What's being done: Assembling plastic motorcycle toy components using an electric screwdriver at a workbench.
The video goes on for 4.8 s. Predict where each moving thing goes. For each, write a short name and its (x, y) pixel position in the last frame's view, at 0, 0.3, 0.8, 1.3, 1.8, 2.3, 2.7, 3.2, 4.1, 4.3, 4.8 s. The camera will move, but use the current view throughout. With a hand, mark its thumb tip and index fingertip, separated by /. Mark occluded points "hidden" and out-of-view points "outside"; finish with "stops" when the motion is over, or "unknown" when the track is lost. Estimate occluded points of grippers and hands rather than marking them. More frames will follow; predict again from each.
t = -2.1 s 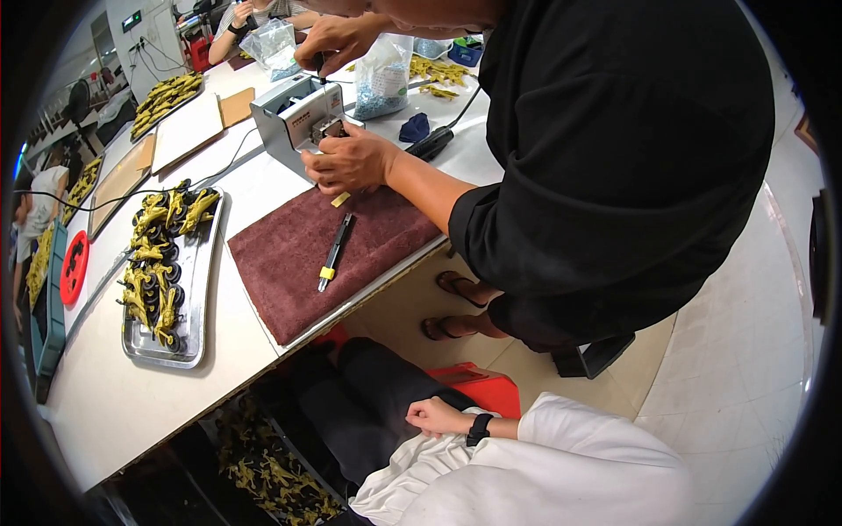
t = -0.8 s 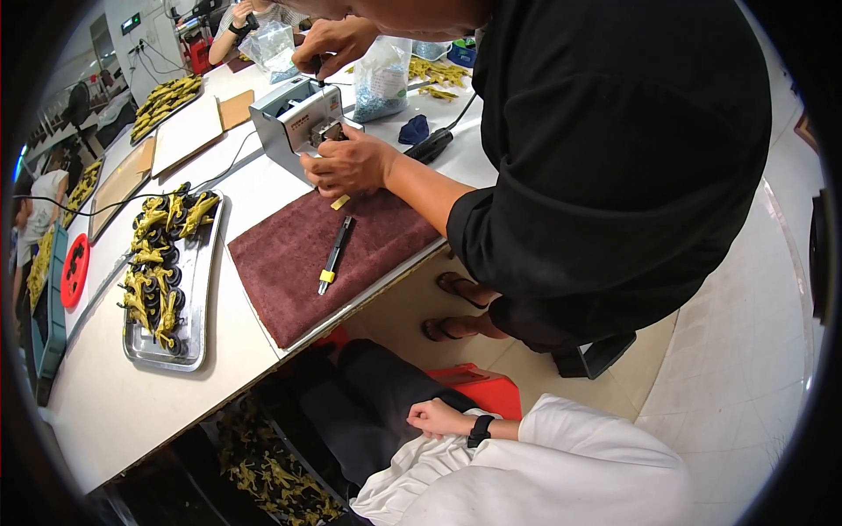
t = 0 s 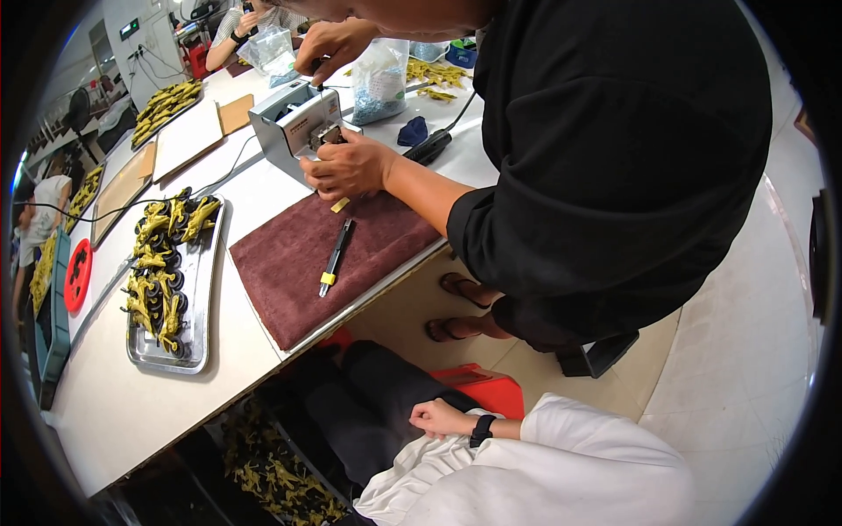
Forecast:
yellow toy motorcycle: hidden hidden hidden hidden hidden hidden hidden hidden hidden (297, 500) (370, 450)
left hand: outside outside outside outside outside outside outside outside outside (288, 498)/(269, 483) (347, 434)/(363, 433)

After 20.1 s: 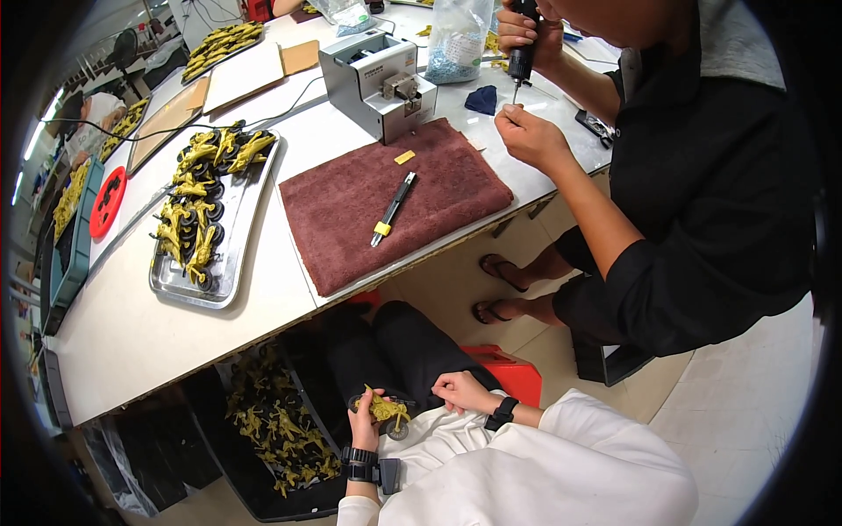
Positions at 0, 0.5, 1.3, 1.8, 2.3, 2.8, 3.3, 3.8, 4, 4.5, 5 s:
yellow toy motorcycle: (387, 409) (387, 409) (386, 408) (386, 408) (386, 409) (383, 410) (382, 410) (340, 206) (353, 207) (349, 207) (354, 212)
black electric screwdriver: (522, 39) (522, 39) (522, 39) (522, 39) (522, 39) (522, 39) (427, 89) (445, 84) (488, 100) (404, 41) (415, 44)

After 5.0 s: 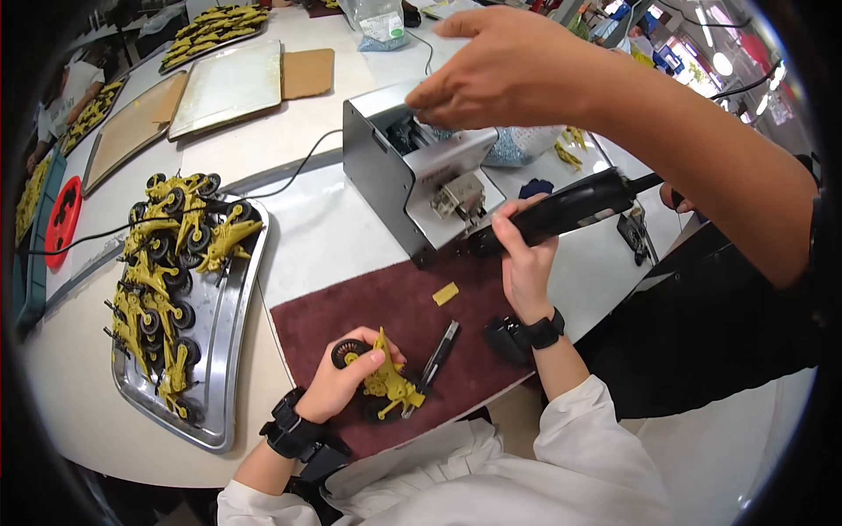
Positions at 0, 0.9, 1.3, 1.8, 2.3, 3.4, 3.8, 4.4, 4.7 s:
yellow toy motorcycle: (383, 379) (361, 429) (377, 437) (374, 375) (365, 362) (405, 331) stops
black electric screwdriver: (559, 213) (635, 127) (611, 275) (594, 301) (593, 288) (619, 328) (629, 339) (664, 348) (658, 338)
black and yellow utility knife: (433, 366) (433, 366) (433, 366) (433, 366) (433, 366) (433, 366) (453, 375) (554, 256) (554, 256)
left hand: (382, 352)/(389, 351) (375, 420)/(369, 398) (341, 426)/(332, 396) (324, 385)/(328, 352) (342, 377)/(320, 342) (433, 407)/(414, 374) (438, 402)/(441, 377) (534, 325)/(535, 287) (388, 373)/(390, 326)
right hand: (511, 219)/(532, 210) (600, 106)/(627, 93) (618, 286)/(621, 239) (591, 326)/(596, 274) (562, 308)/(581, 267) (565, 334)/(594, 270) (605, 338)/(631, 287) (666, 339)/(683, 300) (651, 327)/(667, 271)

